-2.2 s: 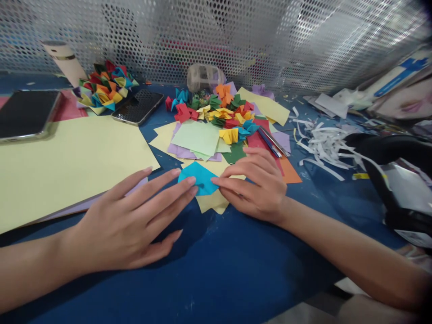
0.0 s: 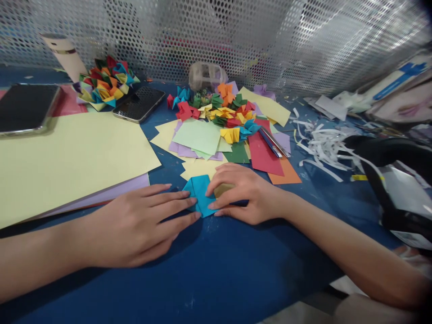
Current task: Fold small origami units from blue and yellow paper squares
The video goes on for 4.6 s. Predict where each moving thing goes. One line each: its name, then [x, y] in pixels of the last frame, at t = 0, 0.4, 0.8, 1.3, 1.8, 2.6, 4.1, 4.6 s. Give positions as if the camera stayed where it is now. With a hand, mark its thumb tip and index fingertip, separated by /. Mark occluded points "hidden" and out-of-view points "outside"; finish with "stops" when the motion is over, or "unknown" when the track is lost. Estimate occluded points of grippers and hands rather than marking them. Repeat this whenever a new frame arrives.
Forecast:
right hand: [215, 213]/[214, 212] [214, 213]/[213, 212] [213, 211]/[214, 212] [201, 205]/[208, 201] [197, 206]/[209, 199] [197, 206]/[213, 192] [201, 195]/[212, 191] [209, 184]/[201, 179]

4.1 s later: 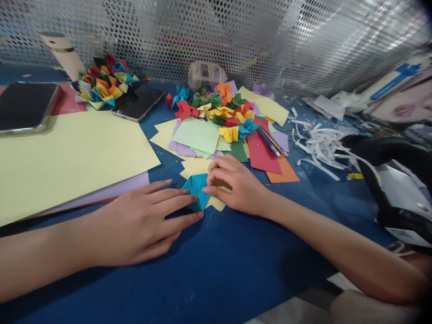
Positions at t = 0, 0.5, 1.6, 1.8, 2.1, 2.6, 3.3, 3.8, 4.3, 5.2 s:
blue origami paper: [197, 191] [198, 192] [199, 189] [198, 192] [198, 196] [196, 196] [202, 199] [202, 197] [201, 197] [197, 197]
left hand: [179, 231]/[205, 219] [178, 230]/[205, 219] [177, 223]/[193, 203] [179, 223]/[191, 205] [176, 224]/[194, 210] [177, 222]/[191, 209] [177, 223]/[199, 206] [177, 224]/[200, 205] [177, 224]/[200, 206] [166, 252]/[193, 218]
right hand: [200, 193]/[211, 189] [209, 183]/[201, 178] [215, 195]/[212, 200] [212, 203]/[208, 204] [213, 206]/[205, 204] [209, 214]/[204, 209] [219, 205]/[212, 204] [218, 197]/[211, 202] [218, 196]/[207, 200] [205, 213]/[205, 207]

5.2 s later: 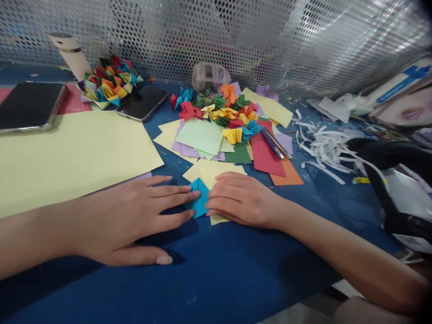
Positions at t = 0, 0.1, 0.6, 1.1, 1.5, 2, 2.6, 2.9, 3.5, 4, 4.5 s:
left hand: [169, 253]/[196, 219] [164, 264]/[196, 219] [157, 272]/[193, 223] [156, 269]/[196, 221] [156, 266]/[195, 223] [156, 267]/[193, 225] [156, 267]/[199, 216] [158, 265]/[200, 214] [159, 266]/[200, 214] [165, 269]/[200, 215] [162, 270]/[199, 215]
right hand: [208, 214]/[208, 208] [206, 211]/[207, 206] [199, 207]/[201, 200] [194, 206]/[198, 198] [206, 211]/[207, 205] [196, 203]/[205, 201] [196, 201]/[204, 194] [203, 195]/[205, 197] [207, 192]/[202, 192] [228, 207]/[223, 218] [231, 198]/[221, 209]

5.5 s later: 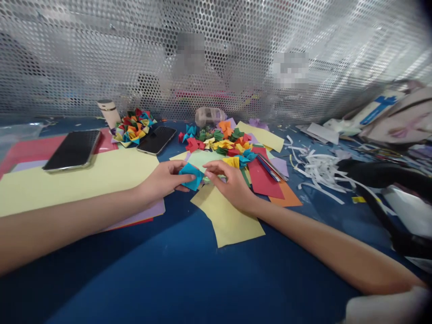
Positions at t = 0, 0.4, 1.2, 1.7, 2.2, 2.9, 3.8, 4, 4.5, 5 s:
blue origami paper: [192, 176] [191, 182] [193, 181] [192, 195] [195, 180] [197, 189] [200, 192] stops
left hand: [200, 176]/[196, 174] [200, 182]/[193, 180] [200, 173]/[196, 172] [204, 191]/[198, 193] [203, 174]/[201, 180] [202, 190]/[206, 188] [205, 196]/[208, 197] [205, 197]/[209, 195] [205, 197]/[206, 200] [204, 194]/[203, 200]
right hand: [207, 174]/[203, 169] [202, 188]/[200, 184] [201, 193]/[206, 195] [203, 196]/[199, 189] [206, 190]/[209, 190] [204, 183]/[203, 179] [210, 183]/[210, 180] [209, 184]/[209, 182] [205, 188]/[210, 190] [213, 186]/[219, 196]

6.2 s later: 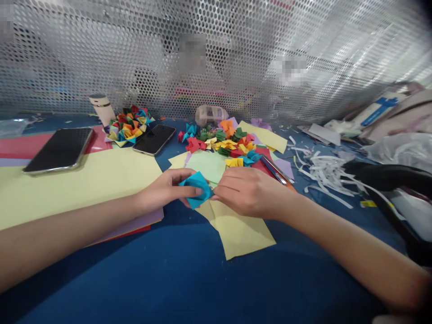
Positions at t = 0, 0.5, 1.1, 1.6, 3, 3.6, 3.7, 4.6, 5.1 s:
blue origami paper: [196, 190] [204, 195] [201, 208] [202, 185] [207, 177] [206, 179] [206, 180] [205, 184] [205, 180]
left hand: [206, 194]/[204, 188] [209, 193]/[203, 194] [210, 200]/[202, 203] [206, 181]/[203, 181] [204, 187]/[203, 177] [204, 190]/[201, 179] [204, 191]/[202, 180] [204, 190]/[199, 183] [204, 188]/[198, 179]
right hand: [212, 198]/[221, 196] [213, 187]/[207, 173] [209, 202]/[210, 195] [204, 203]/[205, 184] [206, 188]/[205, 175] [206, 191]/[208, 178] [206, 190]/[208, 179] [206, 186]/[208, 184] [206, 187]/[208, 175]

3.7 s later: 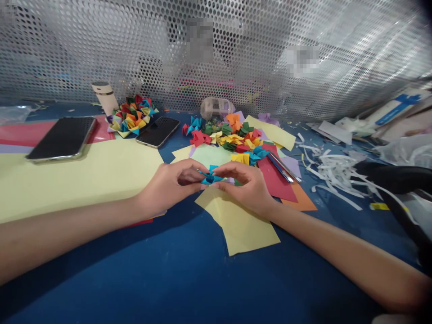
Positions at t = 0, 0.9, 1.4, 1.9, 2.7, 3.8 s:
blue origami paper: [211, 175] [210, 179] [210, 175] [217, 167] [209, 183] [212, 189]
left hand: [209, 186]/[207, 175] [208, 185]/[204, 178] [209, 183]/[203, 174] [206, 180]/[203, 164] [211, 183]/[203, 179] [213, 190]/[210, 185]
right hand: [211, 185]/[213, 173] [211, 181]/[213, 179] [211, 182]/[214, 170] [224, 166]/[229, 154] [215, 181]/[210, 176] [212, 186]/[212, 178]

